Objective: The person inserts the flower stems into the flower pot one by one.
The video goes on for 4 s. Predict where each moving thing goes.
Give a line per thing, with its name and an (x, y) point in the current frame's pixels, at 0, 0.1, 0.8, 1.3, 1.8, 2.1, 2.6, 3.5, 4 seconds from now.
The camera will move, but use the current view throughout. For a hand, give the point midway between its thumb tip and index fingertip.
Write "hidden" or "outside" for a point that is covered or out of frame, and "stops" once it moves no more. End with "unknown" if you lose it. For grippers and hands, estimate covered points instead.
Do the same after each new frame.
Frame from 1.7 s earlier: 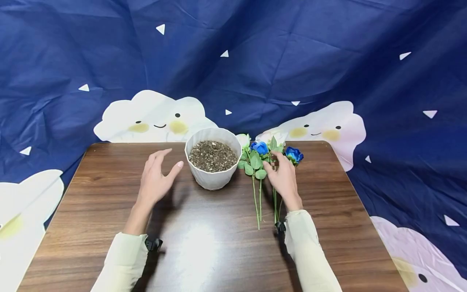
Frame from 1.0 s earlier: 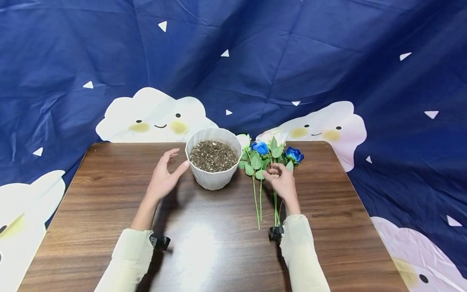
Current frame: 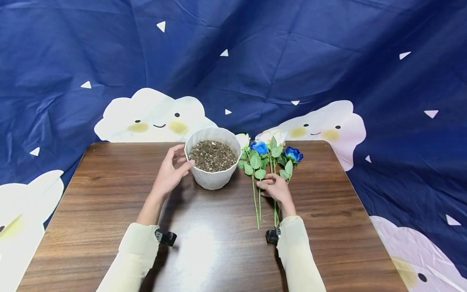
bright blue rose: (260, 170) (260, 170) (260, 167) (266, 158) (271, 147) (273, 144) (276, 136) (274, 121) (272, 116)
right hand: (266, 180) (265, 181) (266, 180) (268, 172) (269, 163) (270, 160) (272, 152) (269, 137) (264, 130)

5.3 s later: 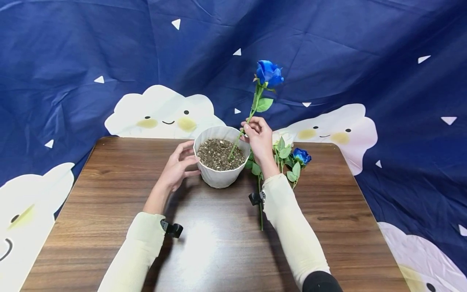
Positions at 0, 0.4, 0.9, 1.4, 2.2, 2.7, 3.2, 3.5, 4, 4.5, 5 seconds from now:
bright blue rose: (255, 106) (243, 107) (234, 107) (226, 110) stops
right hand: (250, 123) (241, 125) (234, 126) (229, 129) (230, 131) (229, 133) (229, 131) (239, 126) (255, 127) (274, 137) (291, 150)

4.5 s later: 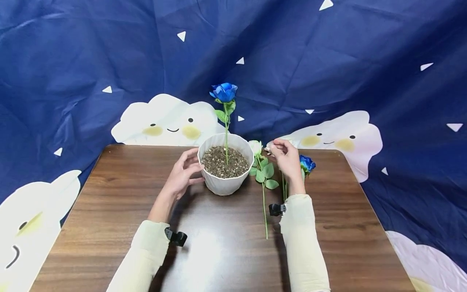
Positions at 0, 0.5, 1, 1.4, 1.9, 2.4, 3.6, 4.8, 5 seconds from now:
large white rose: (285, 173) (285, 173) (285, 173) (285, 173) (284, 172) (288, 167) (297, 151) (296, 141) (297, 142)
right hand: (277, 144) (295, 157) (294, 173) (291, 177) (289, 183) (289, 176) (295, 163) (296, 146) (296, 144)

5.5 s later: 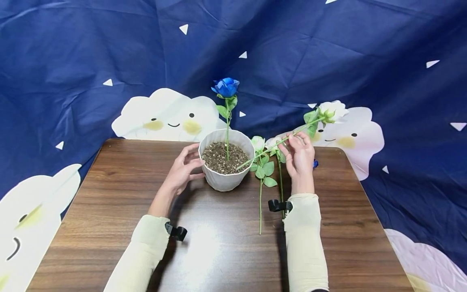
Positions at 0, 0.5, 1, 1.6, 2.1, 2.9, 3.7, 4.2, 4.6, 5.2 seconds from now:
large white rose: (301, 129) (303, 120) (295, 109) (272, 100) (258, 97) (242, 98) (234, 101) (236, 99) stops
right hand: (298, 135) (294, 128) (283, 121) (265, 117) (254, 118) (243, 122) (238, 126) (238, 125) (241, 122) (242, 121)

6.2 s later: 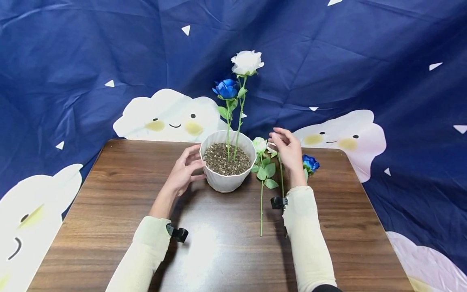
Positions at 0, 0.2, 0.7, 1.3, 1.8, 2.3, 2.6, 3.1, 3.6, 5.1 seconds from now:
pale pink rose: (281, 170) (281, 170) (281, 170) (281, 170) (281, 170) (283, 167) (287, 164) (289, 158) (298, 148) (294, 120)
right hand: (278, 132) (284, 137) (289, 151) (290, 169) (286, 175) (288, 174) (292, 171) (292, 164) (296, 152) (282, 126)

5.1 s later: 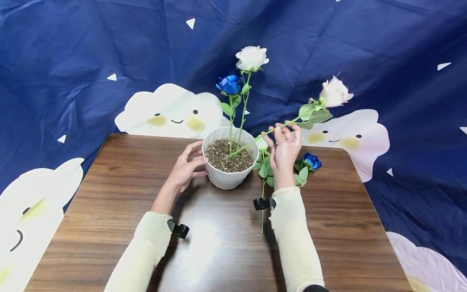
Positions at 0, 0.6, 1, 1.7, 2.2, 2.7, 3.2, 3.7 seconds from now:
pale pink rose: (301, 118) (275, 110) (262, 106) (234, 100) (224, 99) (222, 101) (222, 105) (218, 103)
right hand: (286, 124) (265, 119) (254, 117) (233, 115) (226, 116) (224, 117) (224, 121) (228, 114)

